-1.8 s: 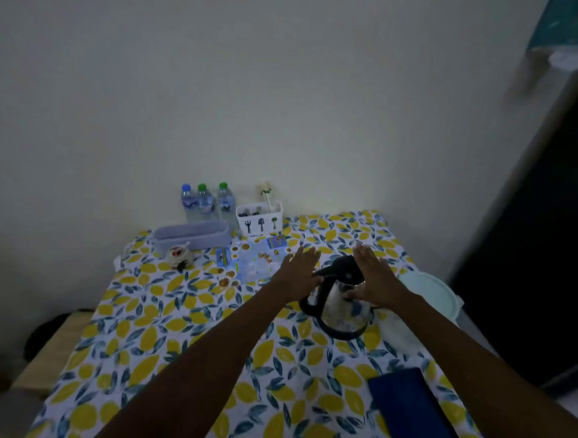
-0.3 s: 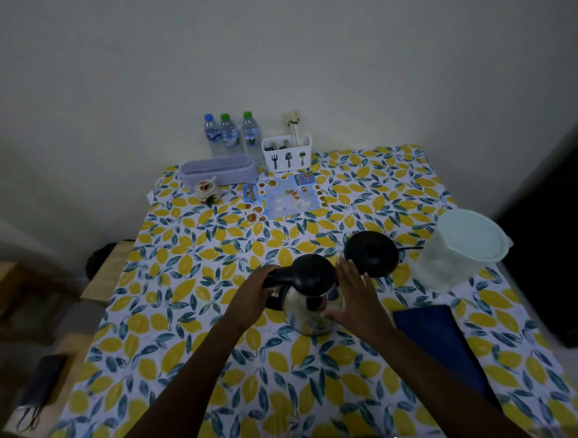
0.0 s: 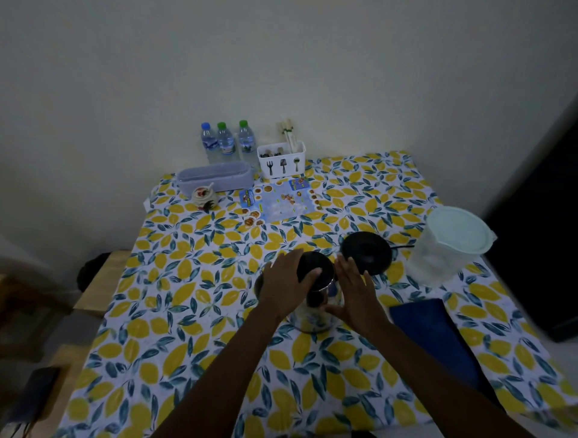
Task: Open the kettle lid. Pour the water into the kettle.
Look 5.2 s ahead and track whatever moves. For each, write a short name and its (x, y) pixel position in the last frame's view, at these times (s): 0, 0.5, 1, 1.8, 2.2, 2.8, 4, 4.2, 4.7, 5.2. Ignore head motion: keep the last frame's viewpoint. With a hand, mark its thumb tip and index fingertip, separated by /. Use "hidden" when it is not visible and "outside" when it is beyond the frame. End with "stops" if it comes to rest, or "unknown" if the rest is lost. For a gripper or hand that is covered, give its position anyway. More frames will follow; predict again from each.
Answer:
clear plastic pitcher with mint lid: (447, 247) (447, 247) (447, 247) (447, 247) (447, 247) (445, 244) (408, 255) (392, 258) (377, 252) (365, 240)
left hand: (316, 269)/(301, 250) (304, 257)/(296, 244) (248, 272)/(256, 269) (401, 273)/(394, 244) (463, 244)/(456, 225) (479, 257)/(472, 221) (426, 278)/(442, 228) (412, 287)/(420, 233) (391, 276)/(383, 222) (375, 262)/(348, 218)
right hand: (319, 305)/(336, 261) (318, 306)/(337, 261) (316, 312)/(331, 267) (421, 303)/(445, 266) (502, 258)/(512, 238) (480, 224)/(469, 242) (440, 231)/(446, 247) (420, 224)/(436, 246) (390, 210)/(397, 223) (357, 202)/(388, 205)

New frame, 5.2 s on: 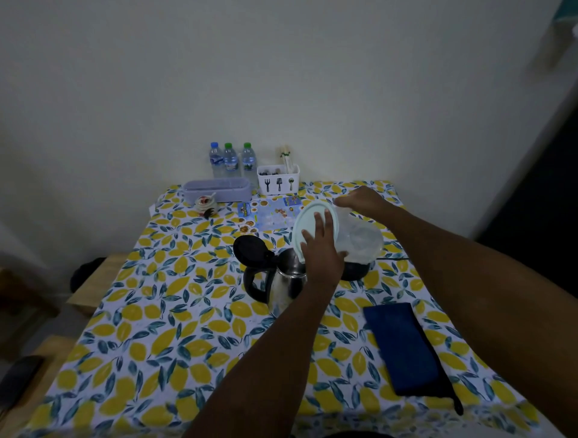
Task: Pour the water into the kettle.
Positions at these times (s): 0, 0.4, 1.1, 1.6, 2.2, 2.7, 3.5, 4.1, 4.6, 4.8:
clear plastic pitcher with mint lid: (339, 235) (336, 235) (336, 235) (337, 235) (336, 241) (365, 249) (407, 246) (410, 250) stops
left hand: (346, 253)/(325, 214) (345, 249)/(319, 214) (345, 252)/(317, 213) (345, 252)/(317, 213) (345, 257)/(328, 215) (372, 258)/(384, 224) (414, 262)/(429, 239) (414, 260)/(421, 244) (349, 264)/(351, 248) (301, 260)/(303, 244)
right hand: (334, 203)/(357, 205) (329, 202)/(351, 204) (327, 206)/(348, 205) (329, 204)/(348, 209) (336, 207)/(355, 213) (389, 224)/(395, 236) (433, 234)/(430, 243) (444, 241)/(441, 234) (363, 284)/(380, 251) (325, 292)/(341, 254)

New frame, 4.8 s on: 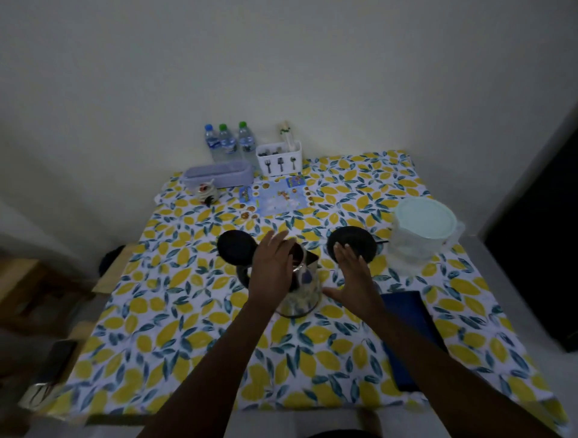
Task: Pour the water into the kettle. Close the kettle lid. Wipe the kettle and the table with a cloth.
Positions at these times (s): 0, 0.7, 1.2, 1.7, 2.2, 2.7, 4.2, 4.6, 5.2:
dark blue cloth: (413, 336) (413, 336) (413, 336) (409, 338) (410, 333) (360, 275) (308, 249) (314, 272) (307, 293)
left hand: (289, 255)/(291, 238) (290, 264)/(290, 240) (295, 266)/(298, 251) (361, 316)/(362, 301) (368, 314)/(366, 300) (325, 271)/(327, 258) (282, 257)/(274, 258) (281, 256)/(278, 247) (281, 257)/(277, 246)
right hand: (318, 287)/(336, 245) (296, 286)/(309, 254) (309, 293)/(325, 256) (382, 333)/(392, 306) (402, 324)/(397, 305) (361, 264)/(356, 241) (288, 237)/(291, 246) (317, 252)/(305, 252) (322, 285)/(325, 285)

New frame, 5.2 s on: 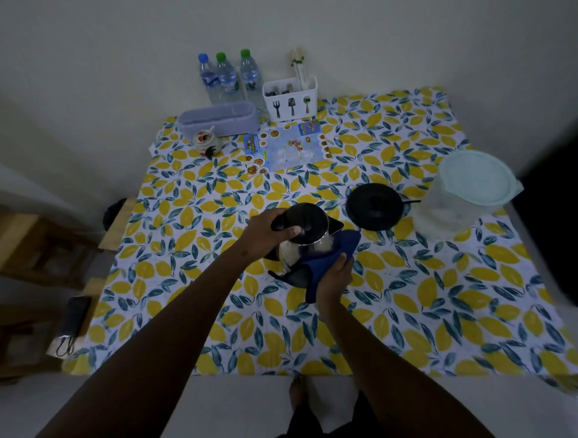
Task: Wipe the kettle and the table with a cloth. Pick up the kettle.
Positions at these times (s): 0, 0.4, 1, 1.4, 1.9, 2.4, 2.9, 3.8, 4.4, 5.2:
steel electric kettle with black lid and handle: (303, 242) (307, 239) (300, 222) (300, 211) (297, 208) stops
dark blue cloth: (325, 262) (304, 270) (357, 245) (351, 253) (330, 270) (296, 281) (288, 291) (352, 261) (361, 270) (412, 312)
left hand: (299, 227)/(293, 213) (300, 229)/(293, 218) (267, 220)/(263, 214) (271, 212)/(267, 205) (262, 278)/(256, 255) (258, 308)/(242, 278) (258, 314)/(242, 279) (289, 323)/(270, 283) (301, 313)/(284, 283) (340, 321)/(328, 291)
right hand: (343, 255)/(345, 252) (282, 266)/(321, 271) (354, 263)/(365, 240) (322, 262)/(341, 243) (309, 281)/(313, 262) (285, 298)/(279, 282) (278, 313)/(272, 293) (336, 264)/(338, 246) (348, 274)/(348, 256) (393, 318)/(398, 293)

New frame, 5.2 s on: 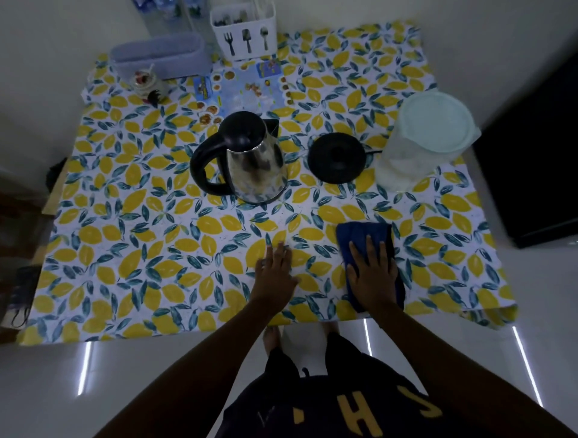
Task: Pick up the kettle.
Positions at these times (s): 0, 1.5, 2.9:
steel electric kettle with black lid and handle: (251, 160) (257, 155) (336, 133)
left hand: (299, 275)/(287, 246) (222, 149)/(225, 141) (303, 116)/(308, 101)
right hand: (351, 269)/(356, 245) (255, 156)/(252, 112) (333, 130)/(343, 84)

